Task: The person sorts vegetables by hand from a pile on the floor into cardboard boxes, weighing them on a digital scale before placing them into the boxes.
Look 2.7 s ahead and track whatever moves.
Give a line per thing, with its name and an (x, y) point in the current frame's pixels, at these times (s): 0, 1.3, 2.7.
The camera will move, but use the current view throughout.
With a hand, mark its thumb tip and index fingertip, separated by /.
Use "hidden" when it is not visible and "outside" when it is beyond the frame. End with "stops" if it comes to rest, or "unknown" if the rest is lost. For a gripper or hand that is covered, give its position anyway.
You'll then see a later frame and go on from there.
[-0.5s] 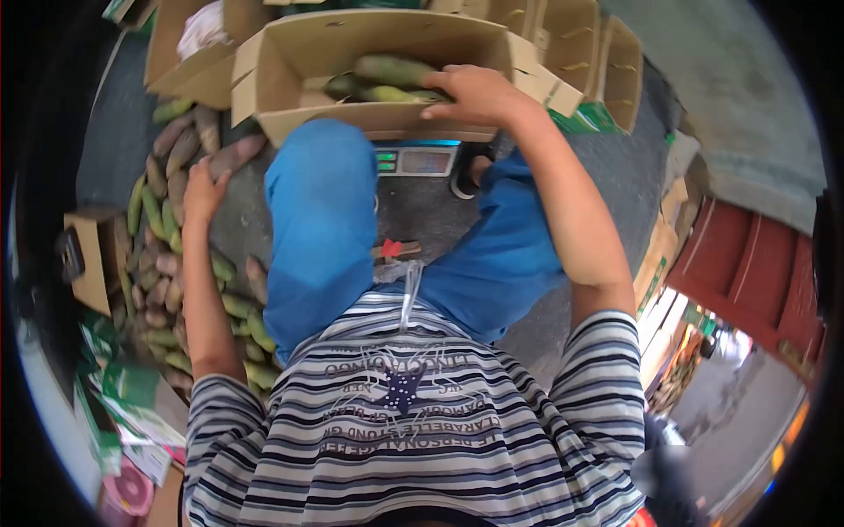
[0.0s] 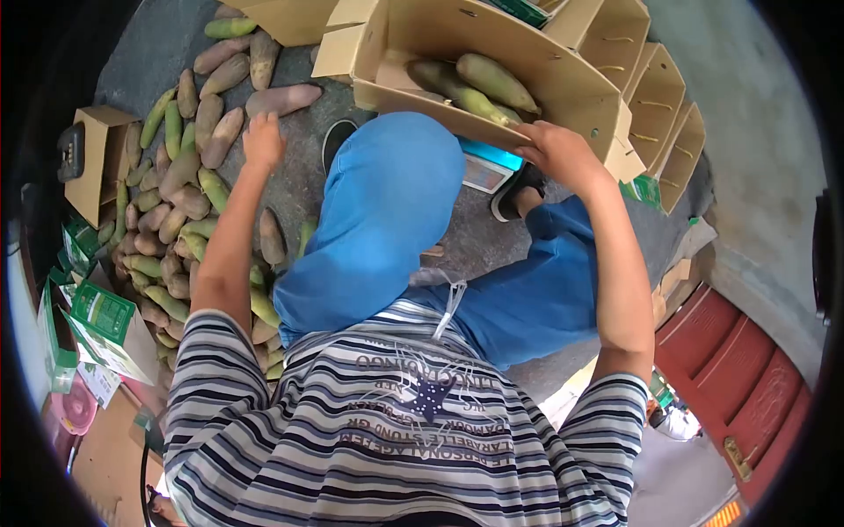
long reddish-purple root vegetable: (282, 100) (223, 48) hidden
small green and white cardboard box with yellow handles: hidden (643, 305) (601, 314)
left hand: (280, 135)/(274, 115) (259, 51)/(224, 46) (510, 148)/(519, 130)
right hand: (523, 151)/(518, 129) (517, 151)/(512, 138) (573, 321)/(577, 324)

